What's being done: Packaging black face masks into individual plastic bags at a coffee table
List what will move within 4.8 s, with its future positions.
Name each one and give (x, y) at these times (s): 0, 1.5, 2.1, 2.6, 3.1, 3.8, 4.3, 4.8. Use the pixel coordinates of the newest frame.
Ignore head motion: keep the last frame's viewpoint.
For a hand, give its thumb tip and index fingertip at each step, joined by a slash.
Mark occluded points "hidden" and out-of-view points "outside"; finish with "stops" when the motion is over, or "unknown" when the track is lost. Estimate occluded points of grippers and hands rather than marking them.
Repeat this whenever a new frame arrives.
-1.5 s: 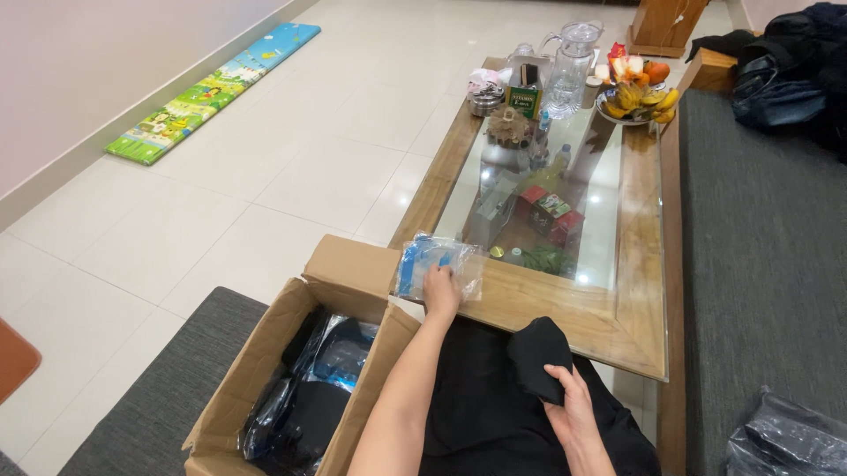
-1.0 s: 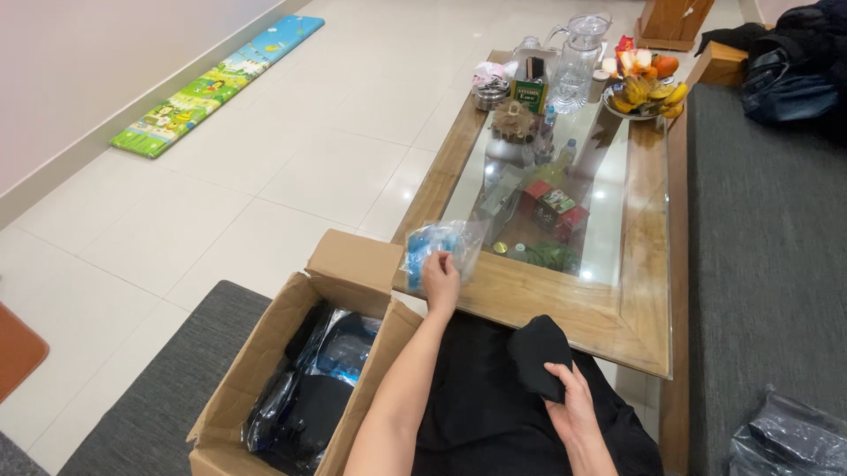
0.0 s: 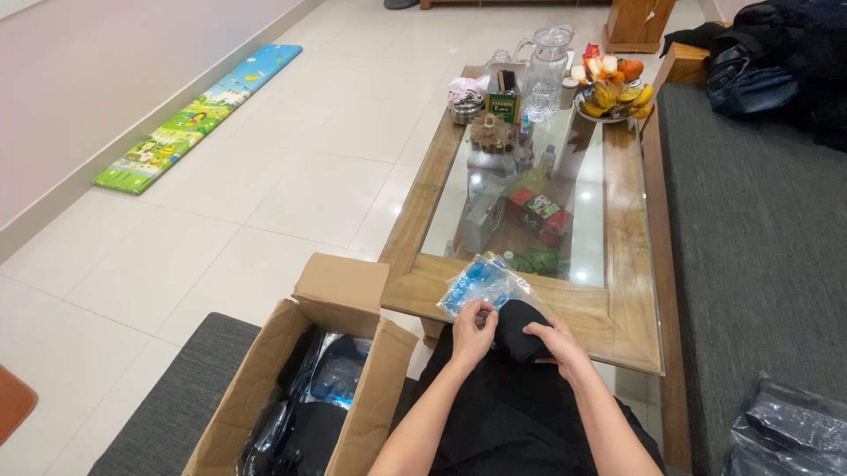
stack of black face masks: (521, 331) (515, 314) (531, 308) (564, 314) (544, 341) (519, 335) (516, 342) (532, 373)
clear plastic bag with blue print: (487, 290) (509, 292) (520, 286) (559, 287) (529, 315) (512, 331) (512, 338) (533, 368)
left hand: (497, 314)/(494, 313) (462, 315)/(461, 298) (490, 318)/(490, 297) (478, 316)/(466, 293) (514, 335)/(489, 311) (523, 354)/(514, 337) (527, 361)/(513, 340) (478, 364)/(520, 347)
right hand: (521, 328)/(531, 322) (523, 306)/(532, 302) (544, 304)/(542, 314) (579, 320)/(576, 314) (563, 337)/(561, 330) (543, 355)/(549, 329) (538, 356)/(544, 329) (558, 372)/(554, 346)

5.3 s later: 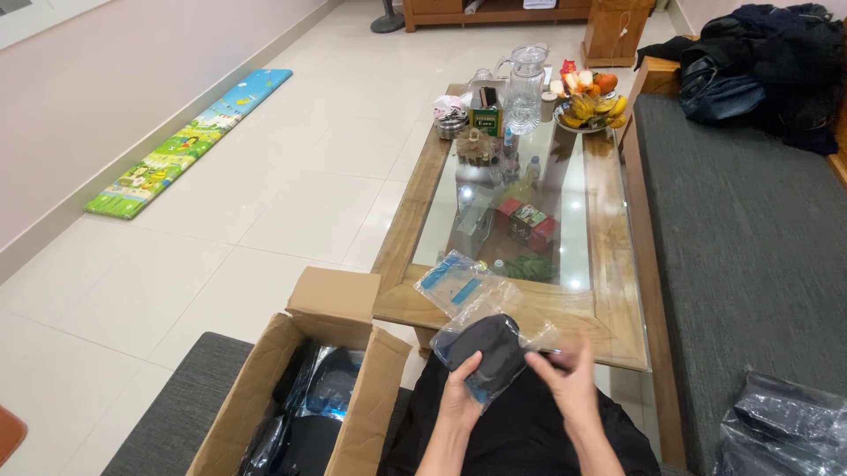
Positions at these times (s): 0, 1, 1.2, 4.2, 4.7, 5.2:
stack of black face masks: (484, 350) (561, 318) (562, 317) hidden hidden hidden
clear plastic bag with blue print: (487, 344) (564, 307) (563, 309) hidden hidden hidden
right hand: (532, 356)/(567, 331) (551, 323)/(576, 302) (555, 319)/(573, 304) (523, 385)/(542, 351) (523, 374)/(550, 337) (525, 373)/(551, 336)

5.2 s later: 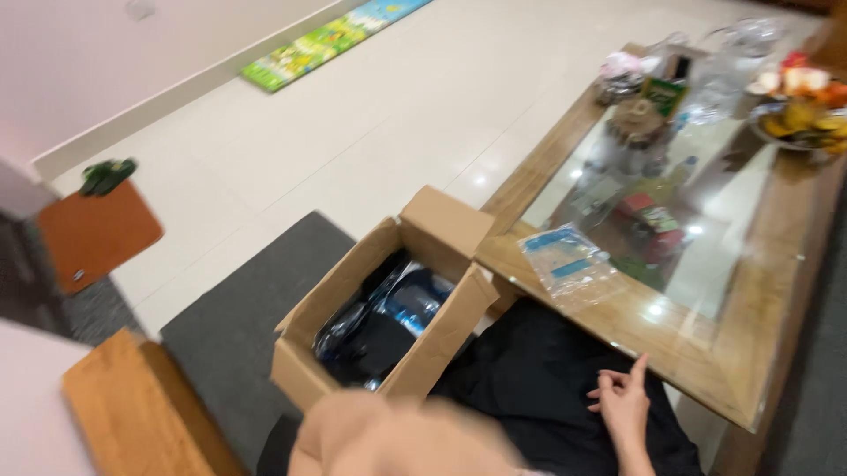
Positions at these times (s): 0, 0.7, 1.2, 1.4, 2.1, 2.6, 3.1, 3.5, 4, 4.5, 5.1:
bundle of black face masks: (381, 344) (387, 351) (373, 354) (374, 356) (537, 319) (644, 324) (639, 327) (637, 328) (652, 325) (580, 337) (578, 332)
right hand: (605, 377)/(649, 356) (605, 380)/(649, 356) (602, 381)/(646, 355) (604, 381)/(647, 354) (554, 344)/(580, 301) (640, 339)/(662, 324) (641, 342)/(652, 325) (638, 346)/(650, 330) (648, 337)/(658, 333) (591, 351)/(612, 335) (595, 361)/(615, 336)

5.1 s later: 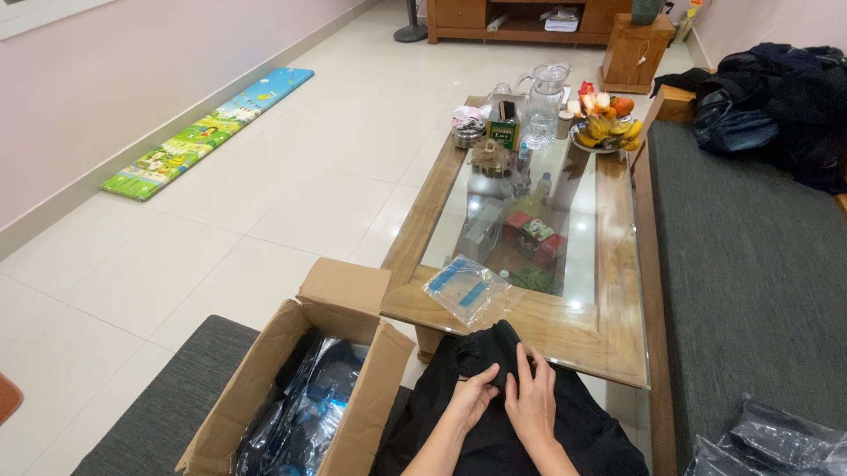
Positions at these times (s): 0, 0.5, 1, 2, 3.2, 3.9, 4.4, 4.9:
black face mask: hidden hidden (533, 328) (557, 332) stops
right hand: (512, 375)/(519, 346) (510, 362)/(514, 355) (547, 343)/(550, 345) (567, 350)/(582, 339) (505, 374)/(509, 349) (511, 374)/(507, 350) (506, 373)/(506, 367) (544, 347)/(550, 347)

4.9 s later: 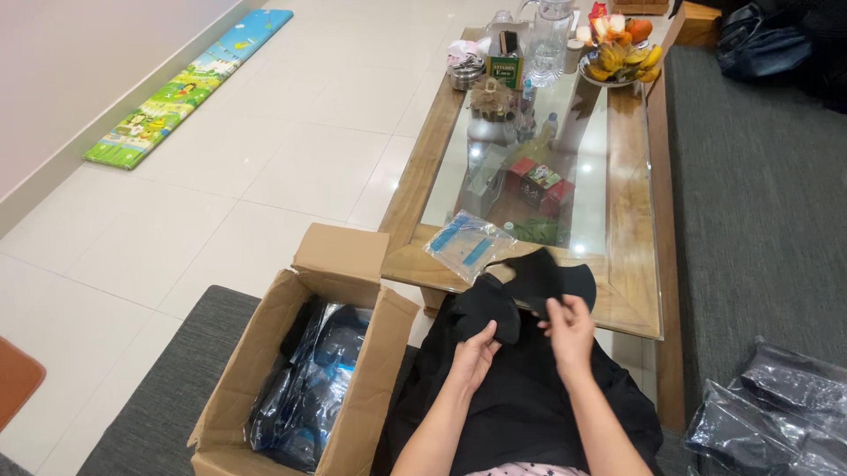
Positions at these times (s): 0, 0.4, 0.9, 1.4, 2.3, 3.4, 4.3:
black face mask: (535, 280) (566, 288) stops
right hand: (550, 302)/(556, 301) (581, 307)/(592, 303) (578, 306)/(596, 294) (519, 319)/(525, 298) (518, 322)/(524, 305) (517, 326)/(520, 324) (526, 321)/(527, 317)

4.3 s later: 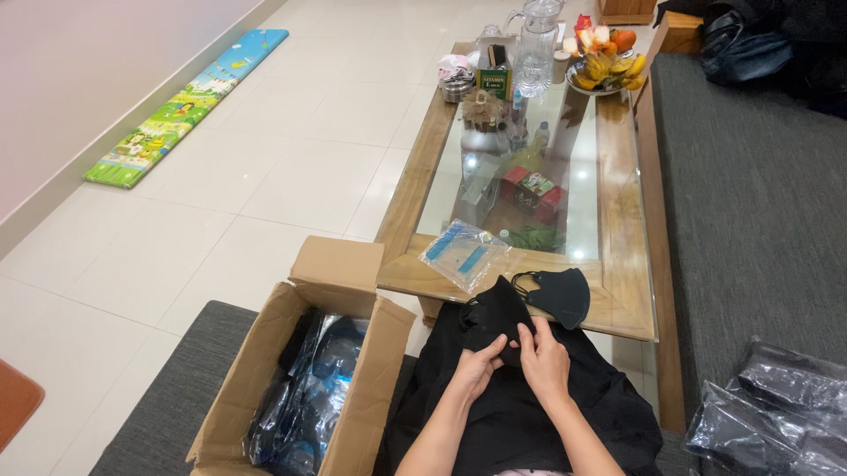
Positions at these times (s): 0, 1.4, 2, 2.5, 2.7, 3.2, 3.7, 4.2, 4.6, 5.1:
black face mask: (504, 308) (559, 289) (575, 294) stops
black face mask: hidden hidden hidden hidden hidden (498, 302) (539, 292) (549, 294) stops
left hand: (505, 338)/(502, 326) (491, 329)/(492, 322) (498, 332)/(493, 319) (500, 332)/(496, 323) (497, 332)/(494, 323) (497, 332)/(491, 319) (484, 328)/(486, 324) (495, 332)/(489, 317) stops
right hand: (522, 327)/(523, 324) (563, 305)/(583, 295) (509, 326)/(516, 304) (509, 327)/(511, 326) (506, 334)/(509, 322) (524, 308)/(526, 305) (560, 299)/(573, 291) (511, 318)/(513, 300) (507, 323)/(515, 304) (508, 326)/(514, 307)

